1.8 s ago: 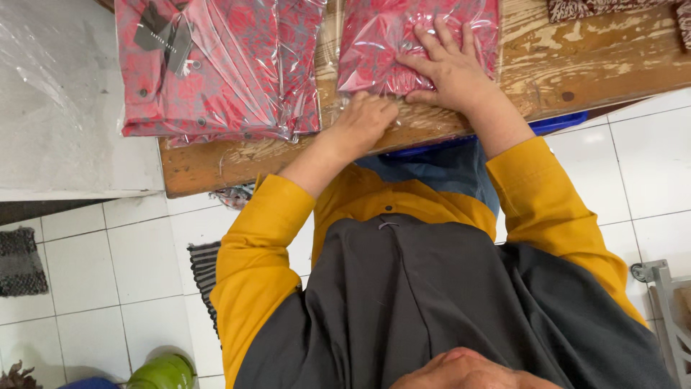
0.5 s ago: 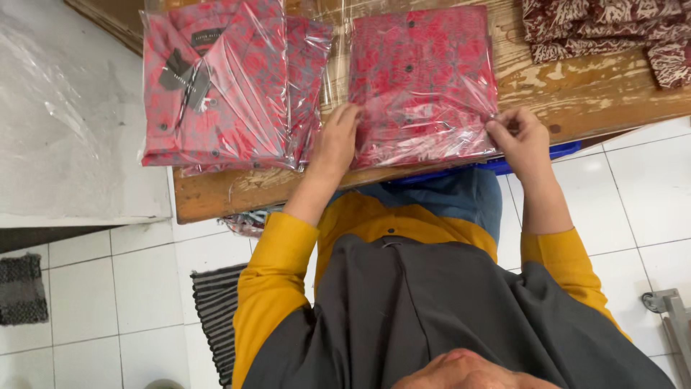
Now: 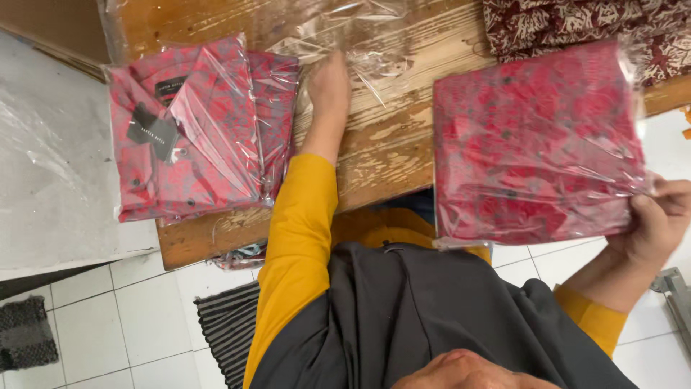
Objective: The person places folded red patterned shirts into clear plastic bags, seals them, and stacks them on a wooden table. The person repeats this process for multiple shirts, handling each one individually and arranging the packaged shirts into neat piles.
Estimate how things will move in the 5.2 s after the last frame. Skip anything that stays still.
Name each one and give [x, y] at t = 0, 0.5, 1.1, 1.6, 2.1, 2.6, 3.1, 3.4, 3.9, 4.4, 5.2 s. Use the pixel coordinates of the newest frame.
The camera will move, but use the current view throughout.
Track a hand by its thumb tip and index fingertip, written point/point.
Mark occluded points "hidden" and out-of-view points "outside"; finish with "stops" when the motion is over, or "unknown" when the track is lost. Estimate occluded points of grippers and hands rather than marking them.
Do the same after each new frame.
bagged red patterned shirt: [537, 146] [635, 157] [415, 135] [421, 159] [421, 159] [421, 159] [421, 159] [421, 159] [407, 121] [273, 93] [362, 110]
red fabric strip: hidden hidden hidden [269, 254] [254, 256] [256, 260] [221, 335] [233, 254] [416, 200] [360, 193] [300, 186]
empty clear plastic bags: [351, 38] outside hidden hidden hidden hidden hidden hidden hidden hidden hidden
left hand: [343, 59]/[338, 56] outside [277, 276]/[278, 270] [268, 277]/[266, 272] [258, 271]/[250, 269] [260, 276]/[262, 273] outside [60, 330]/[60, 318] [340, 114]/[329, 91] [204, 82]/[182, 76] [273, 195]/[266, 179]
right hand: [639, 195]/[653, 192] [652, 178]/[665, 166] [321, 240]/[312, 224] [301, 272]/[299, 269] [285, 258]/[288, 259] [271, 283]/[258, 266] [280, 303]/[270, 299] [405, 226]/[390, 220] [527, 137]/[511, 143] unknown

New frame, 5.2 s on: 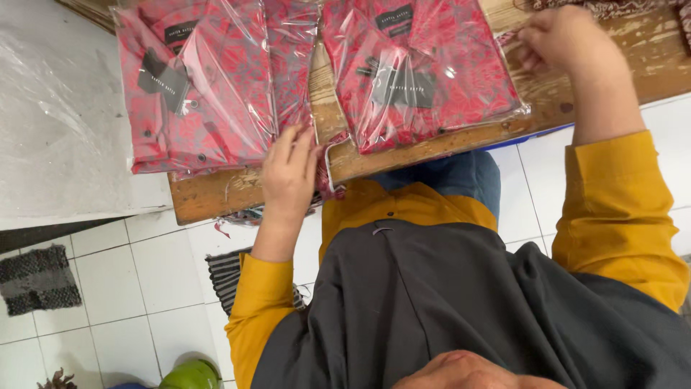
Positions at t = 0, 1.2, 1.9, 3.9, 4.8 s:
small stack of bagged red shirts: [214, 84] [219, 95] [226, 109] [400, 36] [400, 36]
left hand: [316, 150]/[310, 131] [156, 122]/[133, 114] [158, 103]/[154, 108] [167, 99]/[138, 96] [153, 112]/[145, 112]
right hand: [522, 30]/[522, 37] [509, 66]/[502, 53] [297, 86]/[299, 65] unknown

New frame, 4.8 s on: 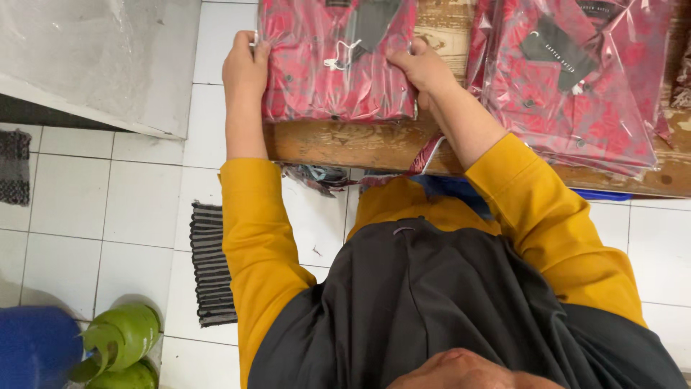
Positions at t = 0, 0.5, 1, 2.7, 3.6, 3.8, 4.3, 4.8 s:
bagged red patterned shirt: [338, 43] [521, 35] [597, 38] [634, 4] hidden hidden hidden hidden
bagged red patterned shirt: hidden hidden hidden outside [595, 20] [601, 25] [597, 47] [597, 47]
red fabric strip: [430, 151] [430, 151] [430, 151] [430, 151] hidden hidden [632, 121] [678, 105]
left hand: [265, 43]/[255, 40] outside outside outside [516, 34]/[507, 21] [516, 49]/[507, 36] [443, 104]/[441, 80] [409, 78]/[407, 78]
right hand: [390, 54]/[391, 45] [605, 32]/[598, 30] [686, 63]/outside outside [640, 88]/[652, 67] [640, 101]/[649, 85] [627, 131]/[651, 108] outside

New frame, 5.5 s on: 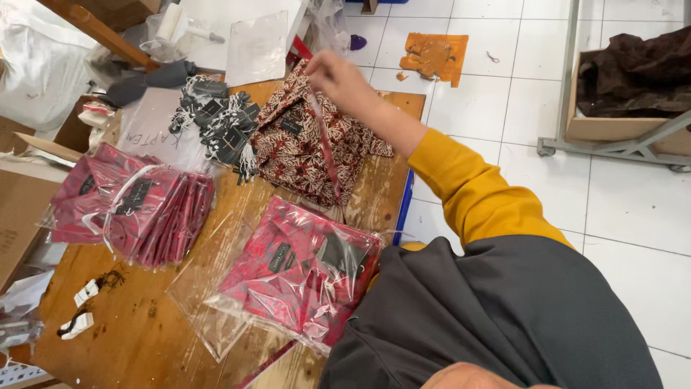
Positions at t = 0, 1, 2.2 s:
red fabric strip: [327, 151] hidden [251, 273]
left hand: [212, 346]/[195, 340] [249, 265]/[240, 258] [256, 271]/[252, 265]
right hand: [307, 76]/[306, 74] [267, 284]/[263, 281] [278, 263]/[259, 266]

